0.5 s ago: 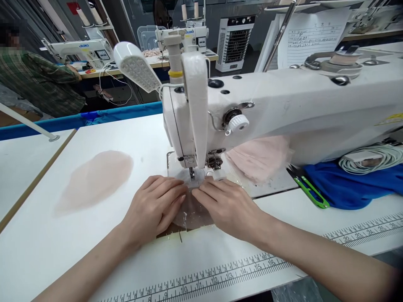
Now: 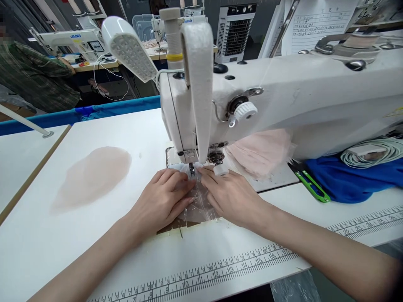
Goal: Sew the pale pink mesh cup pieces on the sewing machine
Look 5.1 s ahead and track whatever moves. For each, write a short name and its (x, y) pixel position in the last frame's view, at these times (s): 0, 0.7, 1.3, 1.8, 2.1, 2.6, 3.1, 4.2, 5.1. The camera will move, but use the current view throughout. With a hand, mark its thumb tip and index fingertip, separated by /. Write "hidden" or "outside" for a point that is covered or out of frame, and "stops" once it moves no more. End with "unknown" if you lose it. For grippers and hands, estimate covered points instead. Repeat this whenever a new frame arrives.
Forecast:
sheer pale pink mesh cup piece: (198, 200) (200, 203) (200, 202) (198, 195) (197, 197) (197, 199) (196, 192) (193, 177) (191, 173)
left hand: (190, 196)/(196, 183) (197, 206)/(198, 182) (197, 207)/(197, 180) (189, 204)/(198, 197) (187, 203)/(199, 189) (186, 202)/(198, 189) (188, 200)/(198, 187) (190, 198)/(196, 181) (191, 193)/(190, 170)
right hand: (213, 187)/(204, 184) (204, 183)/(202, 178) (204, 183)/(202, 179) (199, 228)/(203, 196) (209, 192)/(204, 197) (209, 193)/(203, 199) (208, 191)/(200, 193) (209, 184)/(198, 182) (210, 181)/(197, 175)

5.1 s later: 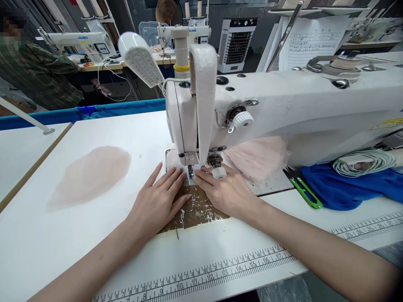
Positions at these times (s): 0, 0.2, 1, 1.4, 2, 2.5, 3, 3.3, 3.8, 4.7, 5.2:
sheer pale pink mesh cup piece: (190, 175) (192, 176) (171, 217) (177, 221) (186, 209) (181, 214) (183, 215) (183, 213) (184, 213) (183, 215) (182, 217)
left hand: (190, 195)/(190, 173) (189, 192)/(189, 171) (184, 205)/(185, 194) (178, 185)/(173, 200) (182, 204)/(185, 204) (190, 205)/(180, 209) (185, 201)/(190, 201) (186, 198)/(189, 200) (186, 198)/(185, 206) (182, 200)/(183, 205) (181, 202)/(184, 206)
right hand: (209, 184)/(196, 178) (209, 183)/(198, 178) (211, 184)/(201, 182) (189, 217)/(193, 216) (199, 208)/(196, 194) (193, 205)/(195, 202) (196, 202)/(194, 201) (197, 202)/(193, 201) (197, 201)/(192, 201) (196, 206)/(192, 203) (194, 205)/(191, 205)

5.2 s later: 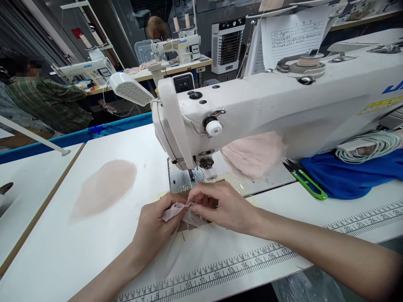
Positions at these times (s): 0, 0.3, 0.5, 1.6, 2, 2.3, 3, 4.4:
sheer pale pink mesh cup piece: (183, 218) (180, 219) (179, 228) (196, 204) (196, 207) (198, 206) (198, 207) (188, 191)
left hand: (182, 205)/(185, 208) (183, 206)/(187, 199) (188, 217)/(193, 210) (195, 215)/(197, 197) (194, 204)/(197, 187) (194, 202)/(197, 185) (194, 201)/(196, 184) (188, 194)/(193, 188)
right hand: (193, 206)/(190, 206) (196, 209)/(193, 211) (201, 225)/(197, 223) (200, 186)/(198, 189) (206, 192)/(198, 187) (206, 190)/(200, 187) (206, 189)/(200, 186) (203, 187)/(198, 190)

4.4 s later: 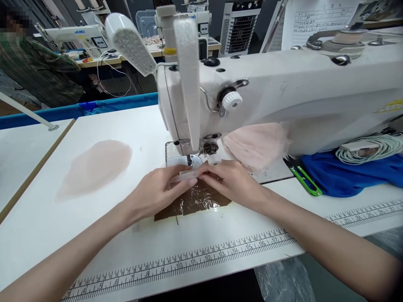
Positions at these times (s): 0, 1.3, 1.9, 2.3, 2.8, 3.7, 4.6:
sheer pale pink mesh cup piece: (186, 177) (185, 175) (192, 185) (193, 183) (191, 178) (190, 170) (189, 171)
left hand: (187, 179)/(191, 174) (181, 180)/(181, 190) (189, 193)/(195, 189) (187, 195)/(196, 186) (181, 188)/(192, 184) (189, 170)/(187, 169) (183, 170)/(185, 170)
right hand: (203, 173)/(197, 176) (201, 167)/(194, 169) (205, 181)/(203, 189) (206, 181)/(202, 190) (206, 176)/(202, 183) (202, 162)/(198, 166) (200, 163)/(199, 166)

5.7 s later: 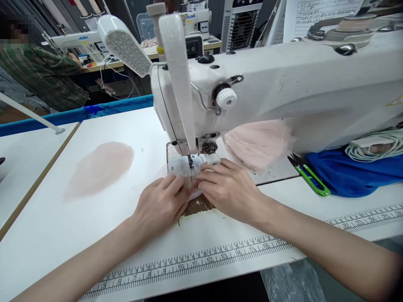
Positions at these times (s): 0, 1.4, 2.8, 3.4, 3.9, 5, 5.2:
sheer pale pink mesh cup piece: (191, 180) (191, 178) (191, 171) (191, 170) (191, 168) (185, 187) (191, 183)
left hand: (191, 191)/(191, 188) (187, 190)/(196, 179) (183, 186)/(194, 176) (183, 180)/(194, 170) (184, 180)/(194, 170) (167, 173)/(187, 168) (172, 175)/(190, 172)
right hand: (204, 182)/(204, 189) (204, 178)/(201, 185) (204, 174)/(198, 177) (202, 169)/(200, 173) (202, 169)/(199, 171) (193, 189)/(191, 186) (195, 182)/(199, 182)

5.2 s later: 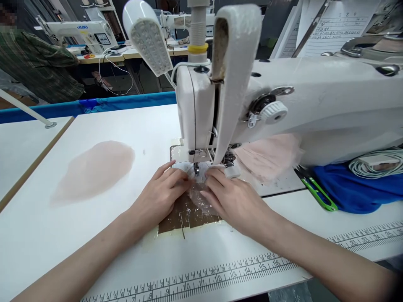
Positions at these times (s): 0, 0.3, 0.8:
sheer pale pink mesh cup piece: (198, 192) (203, 187) (206, 187)
left hand: (180, 184)/(198, 181) (186, 193)/(202, 186) (195, 201)/(205, 185)
right hand: (203, 192)/(206, 192) (204, 182)/(208, 175) (205, 176)/(202, 171)

